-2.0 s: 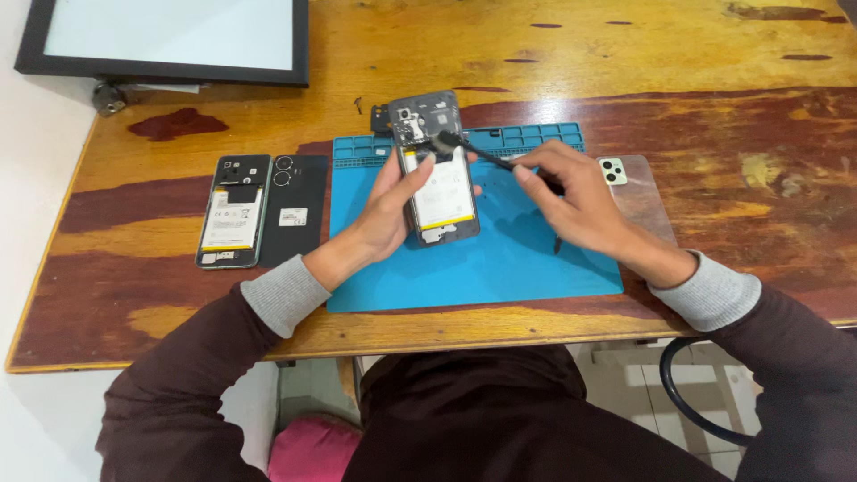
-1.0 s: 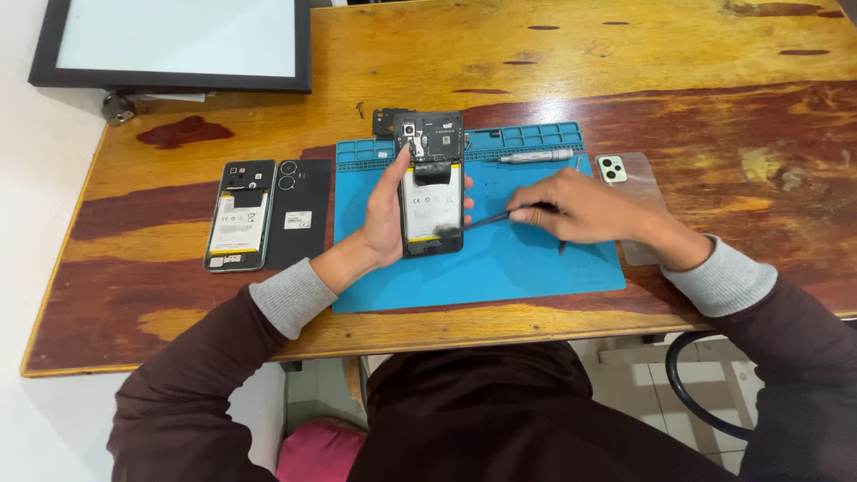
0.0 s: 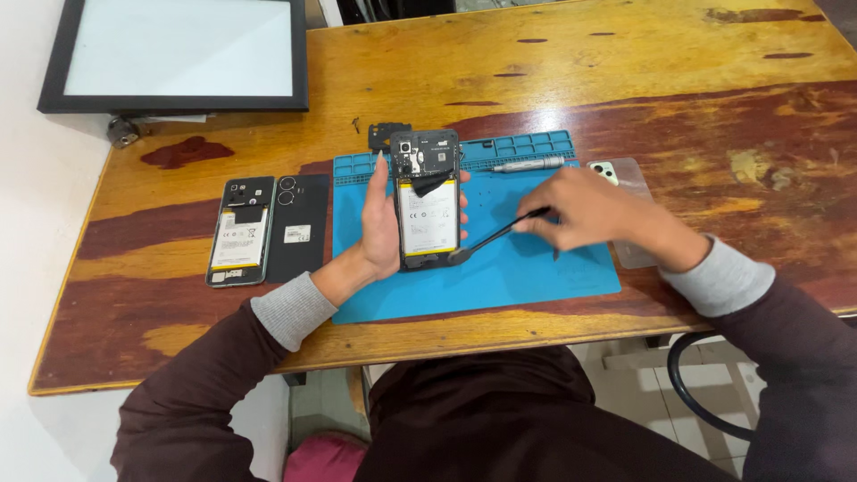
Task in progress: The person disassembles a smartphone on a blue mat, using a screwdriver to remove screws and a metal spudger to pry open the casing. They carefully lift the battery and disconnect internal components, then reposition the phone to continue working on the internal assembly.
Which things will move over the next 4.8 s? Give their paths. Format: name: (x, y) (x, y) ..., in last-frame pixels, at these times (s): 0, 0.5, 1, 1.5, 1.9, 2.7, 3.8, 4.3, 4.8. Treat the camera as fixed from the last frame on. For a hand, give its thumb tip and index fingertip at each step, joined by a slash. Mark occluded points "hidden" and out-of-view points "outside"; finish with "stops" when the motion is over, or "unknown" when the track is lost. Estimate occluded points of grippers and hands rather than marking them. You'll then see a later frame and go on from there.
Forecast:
opened smartphone with exposed battery: (427, 199) (430, 198) (434, 198) (435, 198) (433, 199) (432, 201) (398, 182) (428, 197) (420, 192)
black cleaning brush: (506, 229) (511, 188) (513, 179) (497, 155) (466, 151) (480, 135) (469, 225) (461, 171) (471, 220)
left hand: (375, 156)/(464, 176) (408, 155)/(468, 172) (451, 194)/(468, 174) (452, 196)/(468, 173) (385, 169)/(465, 177) (370, 162)/(469, 176) (323, 147)/(428, 143) (355, 155)/(459, 166) (388, 156)/(451, 161)
right hand: (519, 232)/(522, 225) (529, 189)/(534, 184) (523, 184)/(528, 183) (496, 157)/(507, 154) (478, 164)/(497, 155) (490, 143)/(506, 140) (476, 235)/(492, 219) (469, 179)/(487, 173) (480, 228)/(499, 210)

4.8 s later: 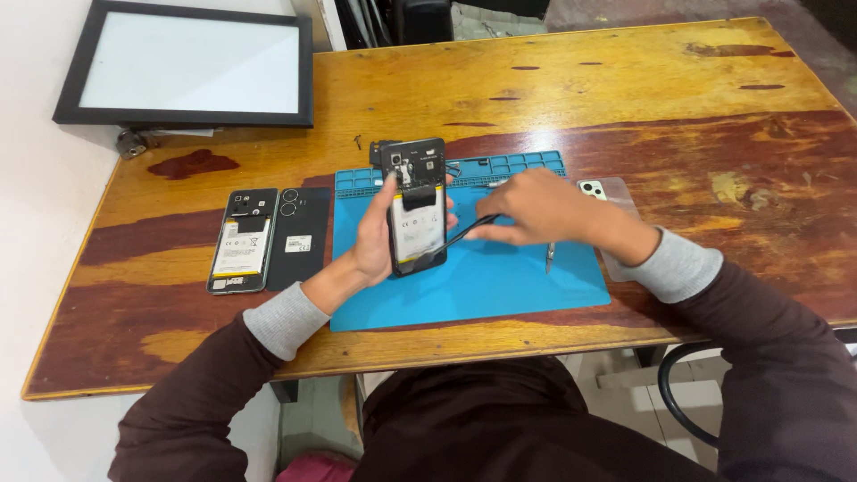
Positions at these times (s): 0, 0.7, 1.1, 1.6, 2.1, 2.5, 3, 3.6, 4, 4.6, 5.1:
opened smartphone with exposed battery: (416, 208) (393, 211) (401, 232) (386, 249) (380, 253) stops
black cleaning brush: (466, 233) (501, 253) stops
thin metal spudger: (550, 252) (550, 252) (550, 252) (573, 235) (542, 181) (470, 217) (465, 223) (470, 232) (470, 233) (468, 226) (468, 226)
left hand: (387, 172)/(448, 178) (411, 185)/(412, 195) (430, 220)/(422, 208) (422, 242)/(397, 236) (418, 228)/(389, 241) (424, 249)/(399, 232) (426, 251)/(404, 227) (425, 250)/(401, 226) (424, 248)/(399, 228) (422, 249)/(396, 235) (424, 246)/(398, 236)
right hand: (475, 243)/(493, 227) (534, 232)/(570, 228) (531, 230)/(563, 213) (557, 228)/(583, 212) (543, 193)/(531, 164) (488, 229)/(451, 210) (488, 231)/(468, 221) (492, 243)/(468, 237) (491, 244)/(467, 238) (489, 235)/(466, 227) (486, 235)/(466, 226)

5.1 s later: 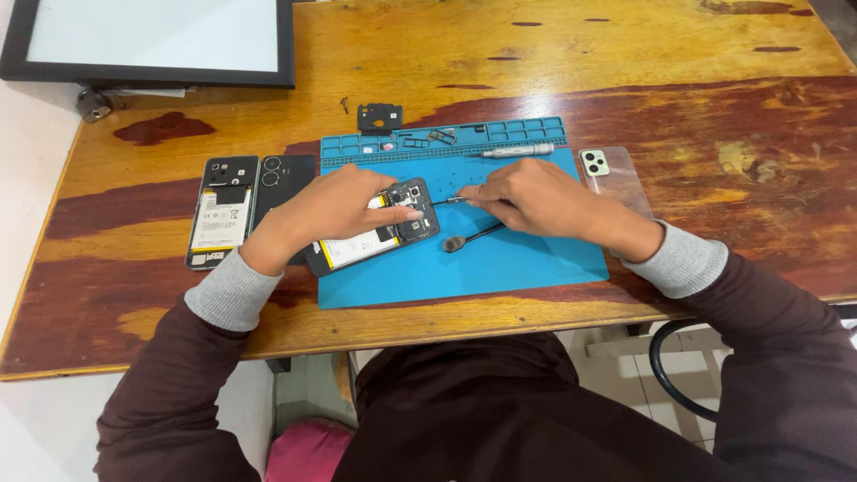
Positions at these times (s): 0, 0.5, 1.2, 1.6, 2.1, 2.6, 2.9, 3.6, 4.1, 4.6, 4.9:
thin metal spudger: (463, 199) (466, 201) (465, 206) (464, 204) (464, 202) (464, 205) (463, 203) (466, 210) (464, 209) (466, 219) (465, 222)
right hand: (481, 206)/(460, 197) (479, 208)/(460, 197) (480, 210)/(460, 202) (486, 206)/(459, 198) (482, 207)/(457, 197) (487, 208)/(457, 200) (488, 206)/(459, 197) (488, 213)/(460, 205) (490, 211)/(459, 205) (486, 221)/(462, 216) (488, 224)/(461, 219)

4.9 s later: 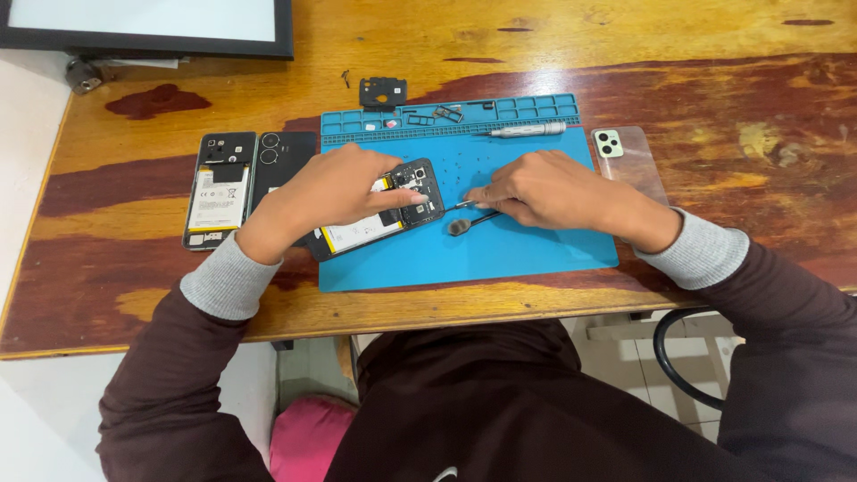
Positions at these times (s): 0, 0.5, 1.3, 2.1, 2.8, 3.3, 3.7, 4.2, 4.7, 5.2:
opened smartphone with exposed battery: (375, 209) (376, 208) (378, 210) (382, 210) (384, 210) (385, 209) (384, 209) (380, 213) (380, 220) (413, 166)
thin metal spudger: (470, 204) (469, 204) (475, 203) (475, 207) (458, 217) (466, 198) (472, 160) (466, 165) (460, 165) (472, 130)
left hand: (421, 203)/(394, 177) (421, 202)/(396, 178) (427, 202)/(402, 170) (431, 203)/(404, 176) (432, 199)/(404, 178) (435, 199)/(408, 173) (431, 201)/(403, 179) (428, 203)/(397, 177) (429, 205)/(389, 192) (422, 139)/(427, 126)
right hand: (494, 207)/(466, 200) (497, 207)/(466, 200) (498, 206)/(478, 201) (491, 212)/(475, 207) (479, 223)/(463, 213) (470, 213)/(478, 195) (481, 168)/(484, 150) (476, 176)/(481, 160) (470, 176)/(474, 162) (481, 142)/(477, 124)

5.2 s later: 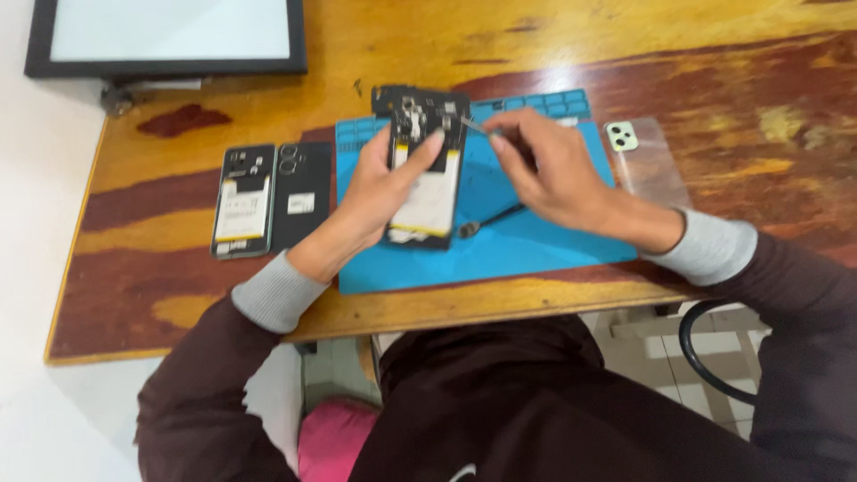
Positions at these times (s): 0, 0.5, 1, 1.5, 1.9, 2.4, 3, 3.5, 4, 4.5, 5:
opened smartphone with exposed battery: (427, 169) (431, 151) (429, 144) (435, 149) (445, 179) (444, 179) (439, 185) (435, 191) (433, 190) (425, 188) (425, 188)
thin metal spudger: (483, 130) (417, 131) (425, 147) (436, 146) (429, 146) (442, 151) (447, 155) (450, 159) (450, 158) (443, 156) (442, 151)
left hand: (434, 142)/(439, 129) (430, 144)/(433, 125) (347, 107)/(432, 94) (343, 104)/(418, 76) (357, 110)/(435, 94) (353, 114)/(435, 94) (341, 118)/(440, 102) (331, 126)/(437, 110) (332, 120)/(442, 111) (319, 115)/(444, 112) (325, 107)/(445, 109)
right hand: (494, 142)/(489, 124) (438, 149)/(420, 127) (441, 159)/(417, 131) (446, 156)/(417, 134) (448, 155)/(421, 136) (451, 162)/(419, 142) (453, 169)/(419, 153) (451, 171)/(417, 151) (448, 169)/(414, 147) (451, 169)/(413, 141) (457, 166)/(413, 143)

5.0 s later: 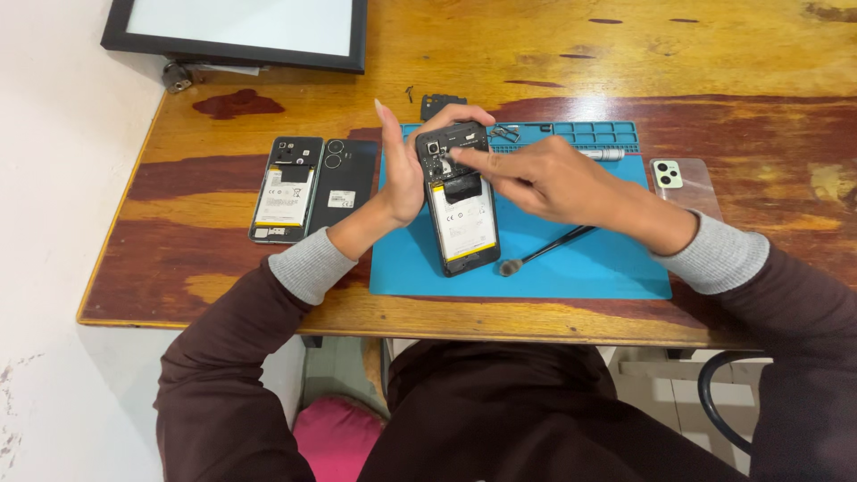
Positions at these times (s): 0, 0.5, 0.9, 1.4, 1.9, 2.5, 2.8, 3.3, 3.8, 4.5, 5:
thin metal spudger: (479, 166) (479, 167) (480, 167) (482, 174) (483, 167) (474, 157) (463, 149) (468, 151) (469, 151) (482, 152) (480, 159)
right hand: (491, 182)/(453, 154) (491, 183)/(453, 154) (490, 184)/(451, 155) (482, 186)/(451, 154) (487, 180)/(456, 151) (484, 172)/(459, 139) (494, 174)/(458, 148) (504, 169)/(457, 152) (500, 170)/(453, 153) stops

